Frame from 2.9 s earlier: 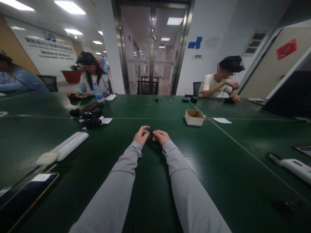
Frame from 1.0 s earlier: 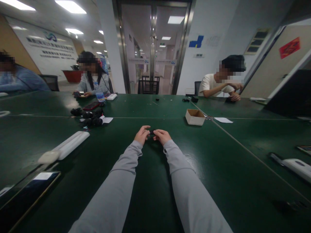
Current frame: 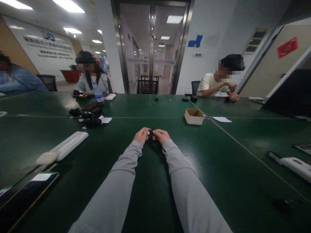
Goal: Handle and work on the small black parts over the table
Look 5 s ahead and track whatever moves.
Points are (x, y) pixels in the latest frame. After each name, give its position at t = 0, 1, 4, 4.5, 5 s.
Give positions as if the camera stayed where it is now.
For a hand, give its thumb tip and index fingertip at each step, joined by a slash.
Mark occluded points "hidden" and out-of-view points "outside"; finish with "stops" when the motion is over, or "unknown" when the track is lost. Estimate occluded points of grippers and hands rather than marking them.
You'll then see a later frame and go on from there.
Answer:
small black part with metal screw: (284, 205) (284, 205) (257, 184) (161, 139) (155, 139)
right hand: (152, 131)/(153, 132) (152, 131)/(153, 132) (249, 184)/(242, 177) (157, 142)/(157, 140) (150, 142)/(152, 138)

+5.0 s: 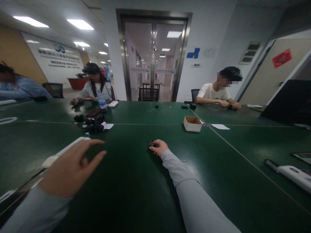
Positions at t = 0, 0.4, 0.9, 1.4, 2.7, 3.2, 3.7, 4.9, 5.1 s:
left hand: (103, 154)/(102, 143) (154, 141)/(159, 139) (152, 141)/(148, 143) (152, 140)/(150, 140) (149, 137)/(148, 146) (151, 140)/(149, 140) (151, 139)/(150, 141) (151, 141)/(151, 137) (150, 140)/(150, 137)
right hand: (149, 148)/(151, 144) (150, 145)/(152, 143) (152, 145)/(153, 141) (155, 139)/(158, 140) (155, 145)/(156, 140) stops

